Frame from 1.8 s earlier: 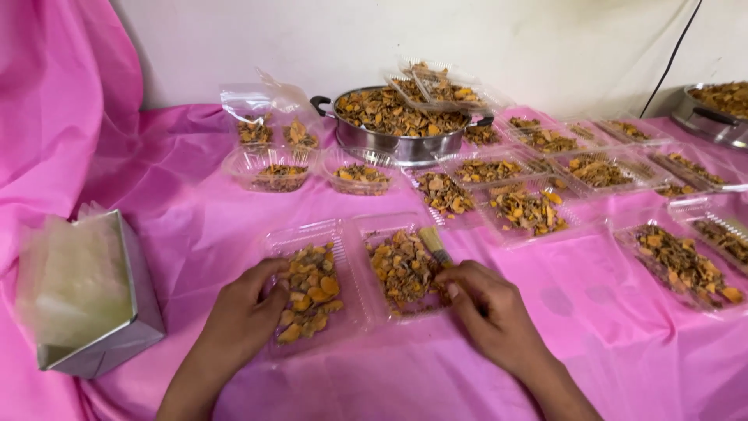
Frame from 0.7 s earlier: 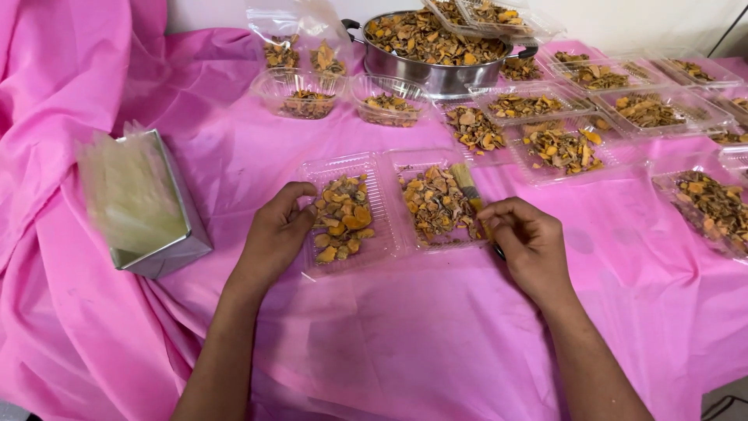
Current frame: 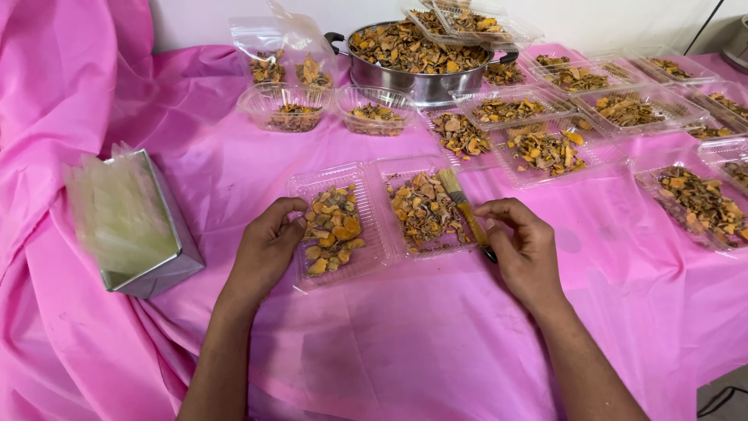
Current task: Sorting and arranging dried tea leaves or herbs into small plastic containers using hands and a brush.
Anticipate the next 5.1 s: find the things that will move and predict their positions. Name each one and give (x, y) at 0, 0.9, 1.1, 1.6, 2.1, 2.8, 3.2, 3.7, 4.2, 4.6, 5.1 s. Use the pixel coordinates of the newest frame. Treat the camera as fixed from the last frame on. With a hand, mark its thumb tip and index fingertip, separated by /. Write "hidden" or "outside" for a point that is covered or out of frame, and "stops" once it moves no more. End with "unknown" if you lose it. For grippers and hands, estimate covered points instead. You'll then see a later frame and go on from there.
yellow-handled brush: (466, 214) (466, 214) (466, 214) (478, 215) (544, 218) (527, 195) (515, 173) (395, 176) (379, 200) (365, 180) (360, 223)
open clear clamshell container of dried slices: (380, 219) (380, 219) (380, 219) (380, 219) (398, 213) (388, 215) stops
small orange dried slice: hidden hidden hidden hidden hidden hidden (365, 224) (322, 193) (325, 214) hidden hidden
left hand: (301, 221)/(309, 205) (301, 223)/(310, 213) (300, 225)/(311, 214) (302, 222)/(313, 208) (316, 218)/(335, 192) (332, 245)/(353, 241) (338, 238)/(340, 243) (308, 213)/(308, 219) (304, 236)/(317, 216) (298, 229)/(299, 205) (299, 227)/(302, 205)
right hand: (490, 224)/(475, 211) (504, 237)/(483, 213) (519, 238)/(508, 219) (492, 251)/(491, 228) (566, 240)/(570, 219) (568, 188)/(558, 175) (565, 155)/(551, 142) (414, 185)/(413, 170) (404, 214)/(382, 195) (387, 189)/(369, 178) (395, 236)/(372, 227)

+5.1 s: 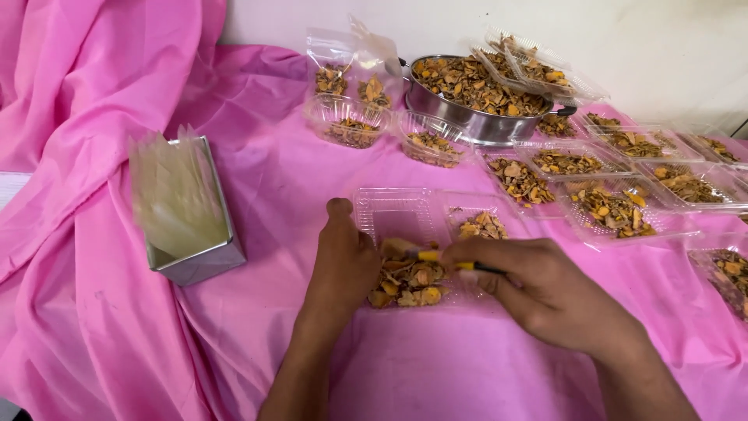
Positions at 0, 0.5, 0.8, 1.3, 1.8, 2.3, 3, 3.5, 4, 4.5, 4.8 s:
yellow-handled brush: (442, 257) (481, 270) (425, 226) (404, 256) (476, 234) (433, 226) (438, 222) (439, 224) (440, 207) (441, 214) (438, 219)
left hand: (355, 245)/(360, 223) (354, 242)/(360, 215) (348, 244)/(353, 214) (343, 239)/(350, 213) (357, 239)/(371, 231) (367, 235)/(383, 221) (384, 251)/(396, 251) (386, 251)/(394, 261) (423, 265)/(435, 268) (418, 262)/(418, 271) (420, 265)/(418, 278)
right hand: (471, 277)/(444, 261) (507, 298)/(485, 270) (446, 241)/(421, 228) (422, 269)/(401, 263) (491, 266)/(463, 266) (445, 279)/(424, 265) (443, 301)/(434, 301) (446, 306)/(440, 305) (450, 266)/(441, 259) (454, 268)/(437, 264) (459, 279)/(443, 271)

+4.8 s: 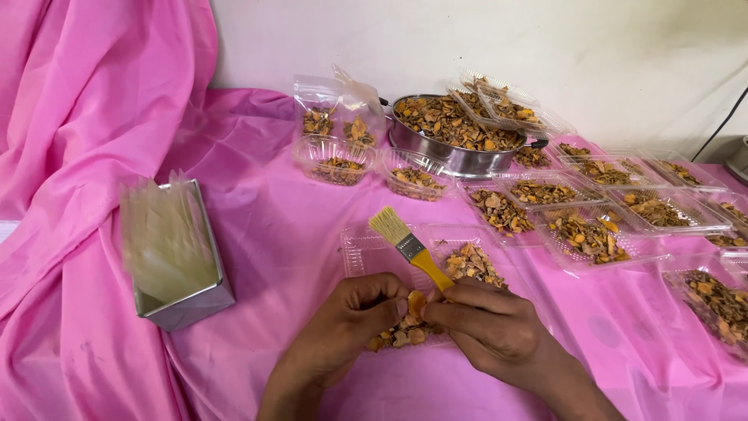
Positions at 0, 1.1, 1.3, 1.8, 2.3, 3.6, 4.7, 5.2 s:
yellow-handled brush: (422, 260) (462, 307) (487, 286) (484, 324) (511, 296) outside outside (731, 349)
round orange dried slice: (416, 304) (390, 274) (392, 271) (390, 266) (424, 250) (439, 269) (447, 272) (504, 261)
pink tablecloth: (422, 295) (422, 295) (422, 295) (422, 295) (422, 295) (404, 318) (415, 315) (445, 323)
left hand: (407, 304)/(405, 318) (384, 281)/(383, 295) (378, 278)/(378, 294) (378, 273)/(377, 290) (411, 258)/(411, 277) (423, 278)/(429, 291) (436, 280)/(437, 292) (487, 271)/(490, 286)
right hand: (445, 317)/(429, 310) (454, 314)/(468, 311) (503, 317)/(501, 280) (493, 337)/(470, 313) (521, 307)/(494, 291) outside outside (640, 392)/(646, 389)

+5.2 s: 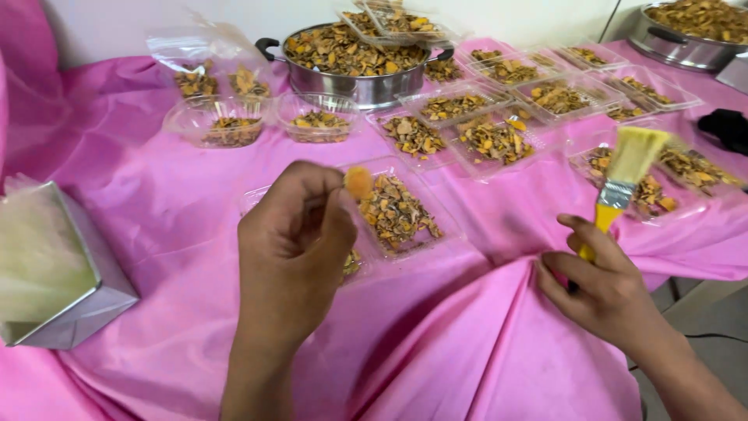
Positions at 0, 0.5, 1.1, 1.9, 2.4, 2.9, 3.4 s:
yellow-handled brush: (608, 210) (568, 196) (638, 134) (510, 264) (365, 223) (417, 237) (421, 247)
round orange dried slice: (358, 182) (392, 236) (390, 218) (352, 210) (285, 211) (318, 185) (314, 201)
pink tablecloth: (374, 257) (366, 259) (364, 254) (345, 237) stops
left hand: (344, 197)/(347, 213) (374, 252)/(380, 271) (375, 233)/(379, 250) (341, 221)/(343, 240) (290, 224)/(293, 238) (310, 209)/(323, 211) (307, 210)/(313, 219)
right hand: (540, 270)/(546, 266) (509, 249)/(516, 247) (547, 179)/(558, 185) (545, 308)/(504, 252) (350, 227)/(332, 205) (398, 235)/(377, 225) (400, 247)/(387, 228)

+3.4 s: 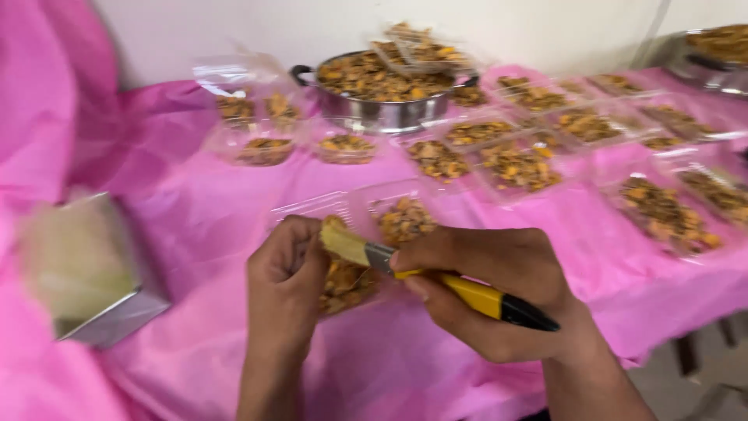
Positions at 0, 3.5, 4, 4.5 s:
round orange dried slice: (334, 226) (299, 235) stops
left hand: (327, 235)/(333, 243) (293, 248)/(299, 259) (293, 248)/(299, 261) (296, 250)/(307, 257)

